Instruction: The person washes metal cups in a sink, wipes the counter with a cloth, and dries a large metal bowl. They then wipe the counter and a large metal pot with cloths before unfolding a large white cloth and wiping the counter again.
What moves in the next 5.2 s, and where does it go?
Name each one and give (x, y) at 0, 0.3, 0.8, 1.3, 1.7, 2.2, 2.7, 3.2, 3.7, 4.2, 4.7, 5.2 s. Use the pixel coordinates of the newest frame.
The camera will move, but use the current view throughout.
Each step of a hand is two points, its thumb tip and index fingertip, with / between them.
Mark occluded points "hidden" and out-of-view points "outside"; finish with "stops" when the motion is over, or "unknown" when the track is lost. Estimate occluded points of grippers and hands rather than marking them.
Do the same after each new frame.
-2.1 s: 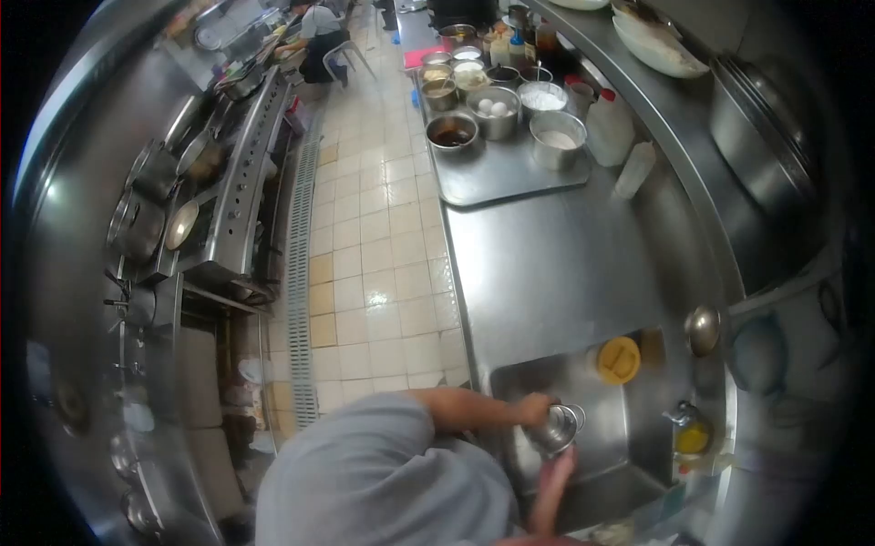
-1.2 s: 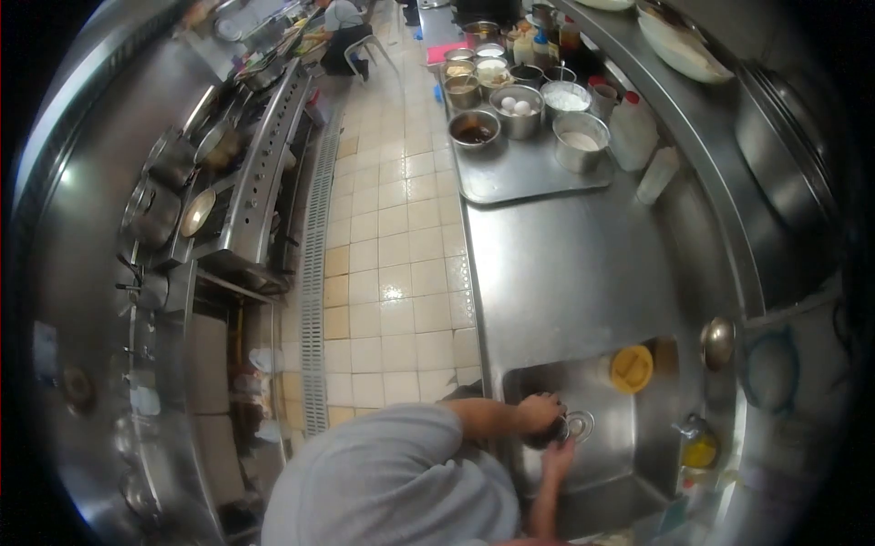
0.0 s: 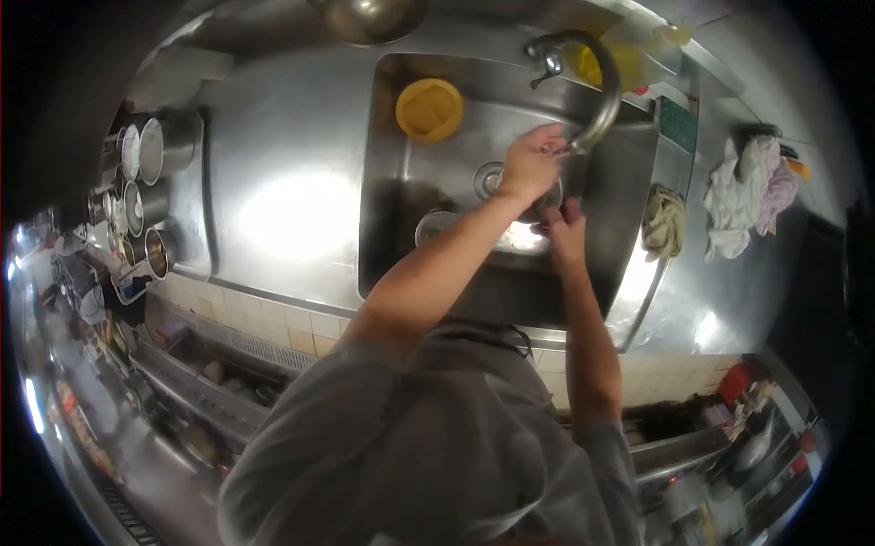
metal cup: (533, 198) (509, 163) (504, 169) (498, 173) stops
metal cup: (437, 232) (437, 232) (437, 232) (437, 232) (437, 232) (437, 232) (445, 237) (437, 248) (499, 260) (523, 271) stops
left hand: (555, 147)/(555, 127) (540, 167)/(533, 164) (489, 211)/(491, 192) (481, 192)/(489, 183) (515, 166)/(523, 154) (434, 180)/(441, 163) (427, 221)/(424, 209) (420, 239)/(427, 220) (481, 249)/(490, 225) (502, 185)/(503, 183) (468, 169)/(465, 161) (473, 178)/(469, 176)
right hand: (547, 206)/(550, 193) (534, 178)/(536, 170) (534, 187)/(534, 173) (515, 154)/(509, 146) (543, 186)/(543, 168) (553, 287)/(555, 275) (520, 276)/(519, 262) (504, 282)/(500, 258) (514, 267)/(519, 246) (542, 280)/(545, 263) stops

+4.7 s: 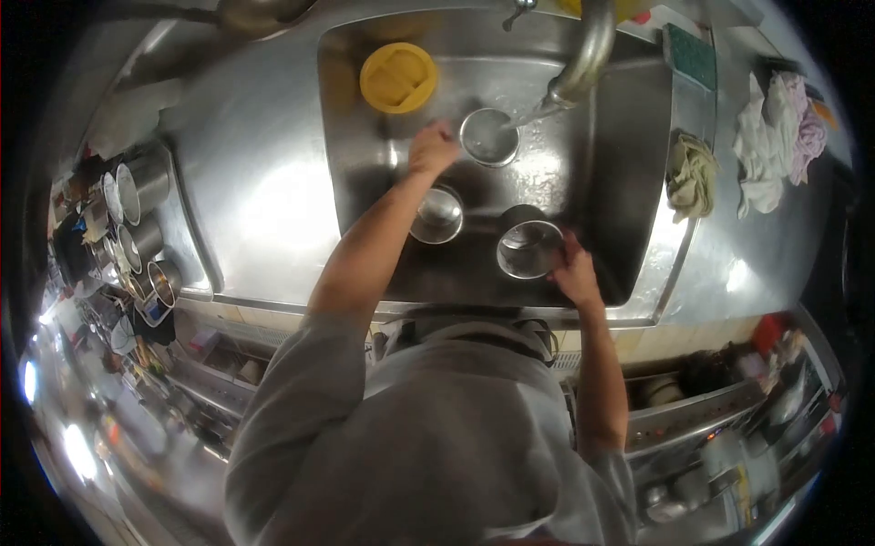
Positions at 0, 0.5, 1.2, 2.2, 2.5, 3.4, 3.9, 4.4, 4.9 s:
metal cup: (488, 136) (488, 136) (488, 136) (489, 137) (436, 143) (409, 146) stops
metal cup: (529, 246) (529, 245) (529, 242) (524, 243) (521, 212) (489, 142) stops
left hand: (455, 135)/(451, 126) (464, 144)/(460, 141) (465, 147)/(461, 143) (472, 147)/(465, 143) (419, 150)/(414, 145) (398, 190)/(395, 176) (431, 105)/(436, 96) (421, 202)/(408, 185) (430, 150)/(432, 142)
right hand: (555, 253)/(557, 230) (555, 252)/(556, 231) (555, 249)/(556, 225) (551, 247)/(554, 222) (547, 218)/(551, 193) (524, 153)/(532, 142) (547, 207)/(552, 197) (529, 213)/(531, 202) (518, 189)/(524, 181)

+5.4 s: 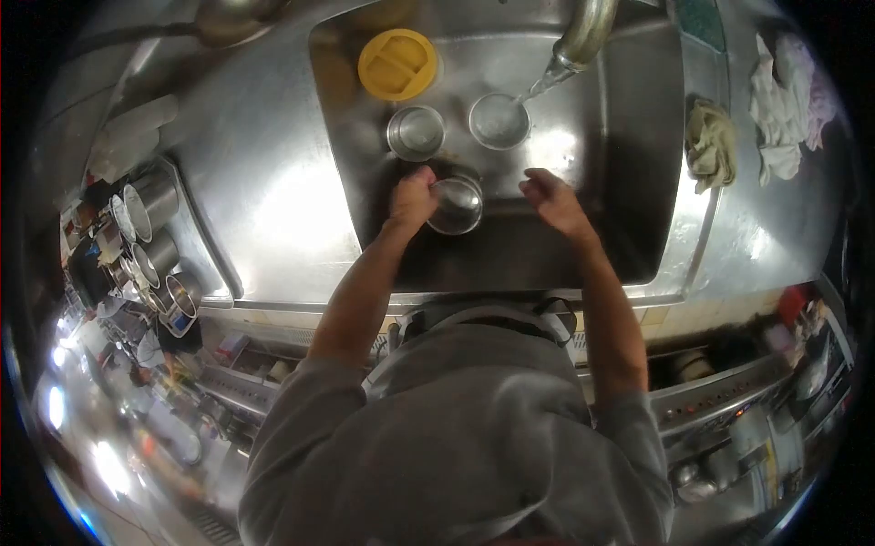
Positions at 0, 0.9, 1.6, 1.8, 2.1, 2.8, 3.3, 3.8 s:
metal cup: (499, 121) (499, 121) (499, 121) (499, 121) (499, 121) (499, 121) (501, 119) (488, 143)
metal cup: (454, 203) (588, 208) (612, 258) (612, 257) (610, 254) (607, 254) (605, 254) (601, 249)
left hand: (437, 189)/(430, 179) (499, 122)/(500, 113) (465, 166)/(464, 161) (481, 155)/(477, 154) (484, 139)/(481, 141) (496, 151)/(492, 153) (492, 139)/(491, 146) (471, 162)/(465, 166)
right hand: (524, 188)/(527, 175) (614, 217)/(616, 200) (637, 273)/(643, 252) (637, 273)/(644, 252) (636, 271)/(643, 251) (634, 269)/(641, 250) (633, 266)/(639, 248) (627, 255)/(631, 239)

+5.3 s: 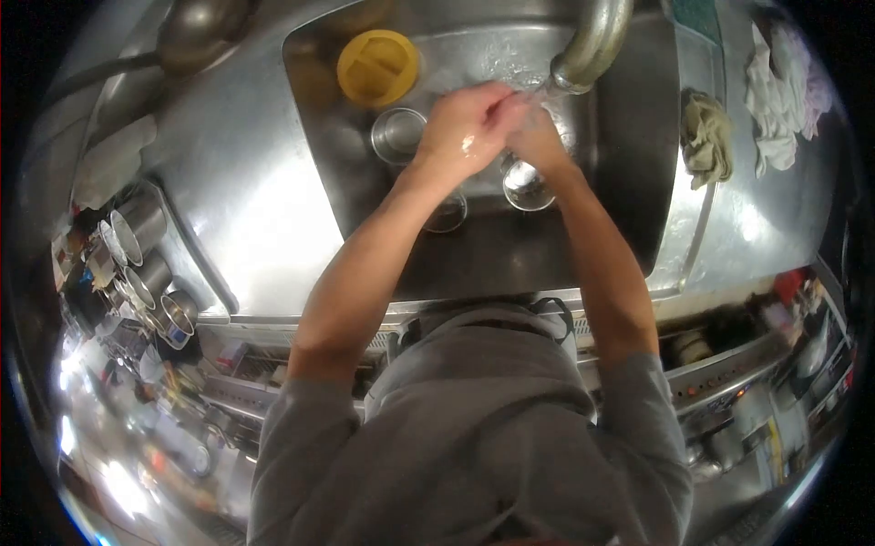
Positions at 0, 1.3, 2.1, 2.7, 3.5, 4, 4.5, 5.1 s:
left hand: (508, 110)/(517, 95) (473, 138)/(476, 129) (506, 105)/(508, 99) (438, 122)/(442, 109) (444, 136)/(445, 115) (445, 135)/(447, 115) (445, 118)/(444, 106) (448, 87)/(451, 79)
right hand: (499, 127)/(499, 107) (551, 178)/(555, 164) (547, 178)/(554, 164) (550, 180)/(554, 168) (551, 182)/(556, 168) (550, 181)/(555, 167) stops

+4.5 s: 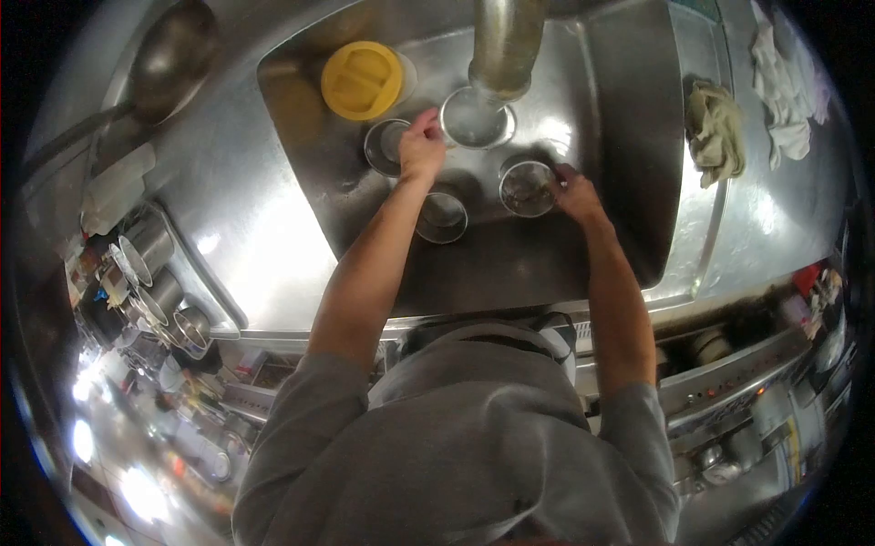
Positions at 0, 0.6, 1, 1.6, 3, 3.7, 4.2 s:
metal cup: (476, 117) (476, 117) (476, 117) (486, 161) (485, 193) stops
metal cup: (528, 188) (529, 185) (539, 173) (546, 142) (480, 117) (486, 122) (486, 122)
left hand: (436, 126)/(435, 114) (438, 94)/(440, 85) (434, 82)/(440, 70) (461, 145)/(484, 129) (449, 119)/(443, 104) (512, 92)/(508, 89) (491, 119)/(495, 108)
right hand: (552, 182)/(557, 167) (552, 189)/(555, 163) (564, 180)/(569, 159) (572, 154)/(574, 138) (477, 123)/(475, 107) (578, 230)/(575, 207) (611, 293)/(609, 278)

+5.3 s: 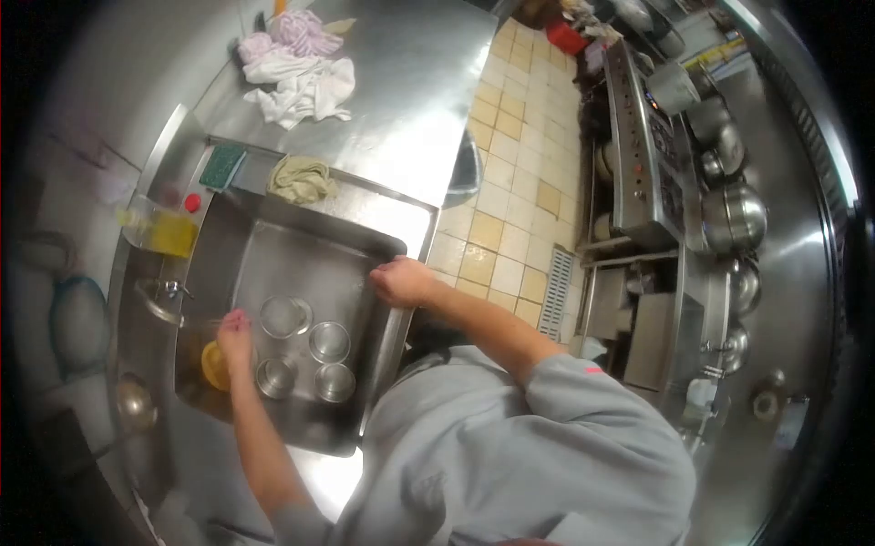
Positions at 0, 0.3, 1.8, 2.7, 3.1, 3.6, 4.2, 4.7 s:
left hand: (242, 316)/(241, 312) (246, 312)/(246, 307) (184, 333)/(183, 331) (192, 289)/(193, 294) (174, 292)/(194, 290) (184, 304)/(188, 304) (401, 285)/(383, 274) (535, 117)/(518, 115)
right hand: (385, 290)/(385, 285) (384, 292)/(386, 285) (372, 288)/(369, 282) (388, 275)/(379, 268) (519, 285)/(513, 277) (542, 299)/(539, 294) (581, 239)/(576, 238) (619, 187)/(616, 187)

